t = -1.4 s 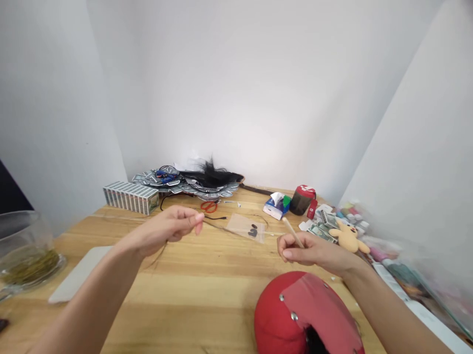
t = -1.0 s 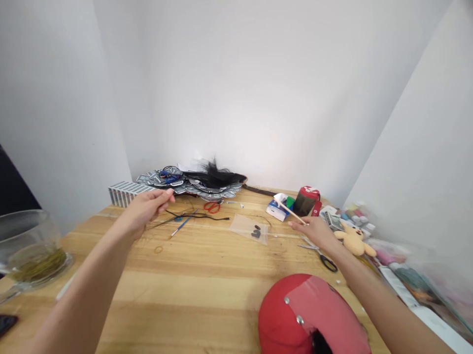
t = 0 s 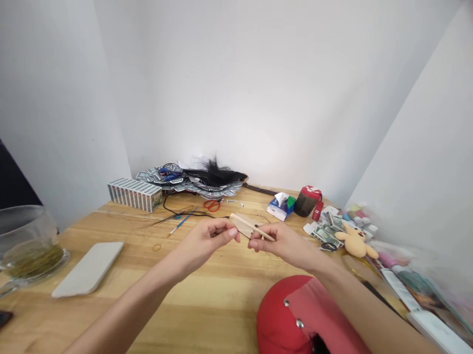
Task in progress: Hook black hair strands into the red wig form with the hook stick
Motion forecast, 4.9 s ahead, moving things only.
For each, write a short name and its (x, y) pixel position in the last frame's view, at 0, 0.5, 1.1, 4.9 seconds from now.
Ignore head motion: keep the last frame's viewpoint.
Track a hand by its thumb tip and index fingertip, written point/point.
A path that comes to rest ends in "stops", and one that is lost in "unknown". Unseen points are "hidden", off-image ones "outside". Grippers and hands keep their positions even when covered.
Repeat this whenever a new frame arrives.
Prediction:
wooden hook stick: (252, 227) (273, 208) (235, 243) outside
red wig form: (307, 320) (307, 320) (307, 320) (315, 330)
thin lock of black hair: (244, 235) (245, 225) (244, 234) hidden
left hand: (242, 232)/(238, 243) (234, 214)/(235, 226) (242, 231)/(245, 243) (295, 351)/outside
right hand: (246, 243)/(250, 252) (258, 222)/(255, 223) (249, 237)/(244, 243) outside/(339, 288)

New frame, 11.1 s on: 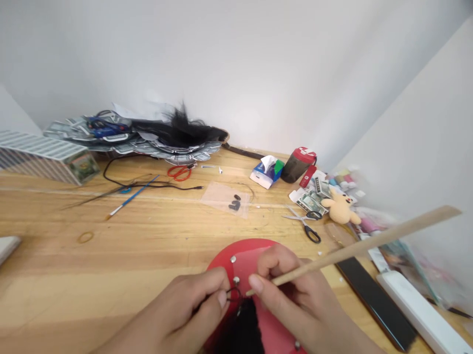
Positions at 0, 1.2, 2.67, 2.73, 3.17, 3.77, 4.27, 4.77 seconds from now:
wooden hook stick: (353, 250) (344, 240) (316, 241) (319, 241) (340, 249) (352, 251) (342, 248) (345, 259)
thin lock of black hair: (234, 294) (243, 298) hidden hidden hidden (240, 297) (225, 294) (227, 295)
left hand: (228, 285)/(229, 327) (221, 307)/(233, 325) unknown
right hand: (253, 277)/(261, 296) (252, 273)/(264, 295) (256, 263)/(265, 287) (256, 263)/(262, 287) (257, 270)/(261, 294) (258, 271)/(263, 297) (254, 267)/(275, 293) (253, 275)/(261, 301)

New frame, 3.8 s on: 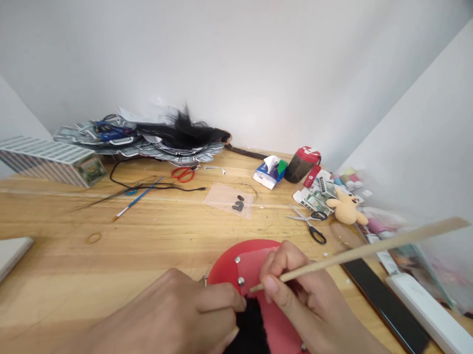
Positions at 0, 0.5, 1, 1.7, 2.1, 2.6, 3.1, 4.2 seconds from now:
wooden hook stick: (359, 253) (349, 250) (353, 260) (346, 259) (338, 254) (334, 249) (335, 248) (354, 252)
thin lock of black hair: (246, 298) (231, 295) (233, 297) (232, 291) (232, 291) (233, 296) (236, 301) (228, 284)
left hand: (235, 320)/outside (219, 292)/(216, 319) (233, 290)/(241, 310) (231, 282)/(236, 300) (230, 279)/(231, 301) (234, 285)/(232, 312) (235, 287)/(235, 314) (216, 277)/(195, 299)
right hand: (263, 272)/(269, 298) (260, 269)/(280, 295) (258, 276)/(267, 302) (258, 277)/(266, 300) (256, 277)/(267, 300) (257, 272)/(276, 297) (260, 267)/(286, 296) (265, 256)/(282, 292)

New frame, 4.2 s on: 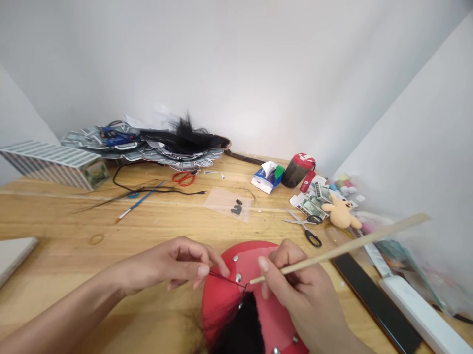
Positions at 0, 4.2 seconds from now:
right hand: (261, 254)/(276, 287) outside/(209, 338)

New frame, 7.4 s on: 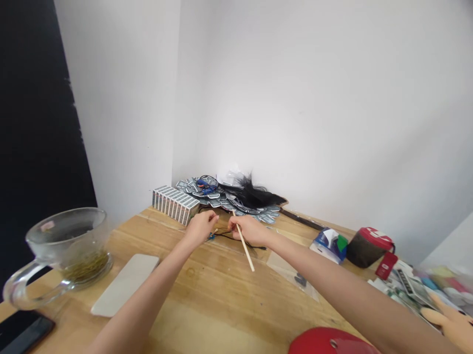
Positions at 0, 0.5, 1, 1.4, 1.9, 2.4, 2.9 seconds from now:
wooden hook stick: (244, 243) (248, 234) (254, 229) (269, 201) (287, 225) (348, 319) (432, 353)
long bundle of loose black hair strands: (222, 231) (229, 226) (227, 225) (228, 220) (235, 227) (304, 257) (339, 277)
blue paintbrush: hidden hidden (242, 222) (255, 219) (288, 245) (313, 242) (313, 242)
left hand: (219, 222)/(216, 216) (233, 232)/(231, 226) (235, 224)/(233, 219) (236, 221)/(235, 221) (249, 224)/(247, 226) (320, 258)/(302, 254) (355, 281)/(329, 282)
right hand: (227, 235)/(225, 229) (230, 226)/(229, 222) (236, 216)/(234, 213) (262, 202)/(260, 201) (289, 215)/(290, 213) (310, 272)/(296, 246) (350, 283)/(355, 292)

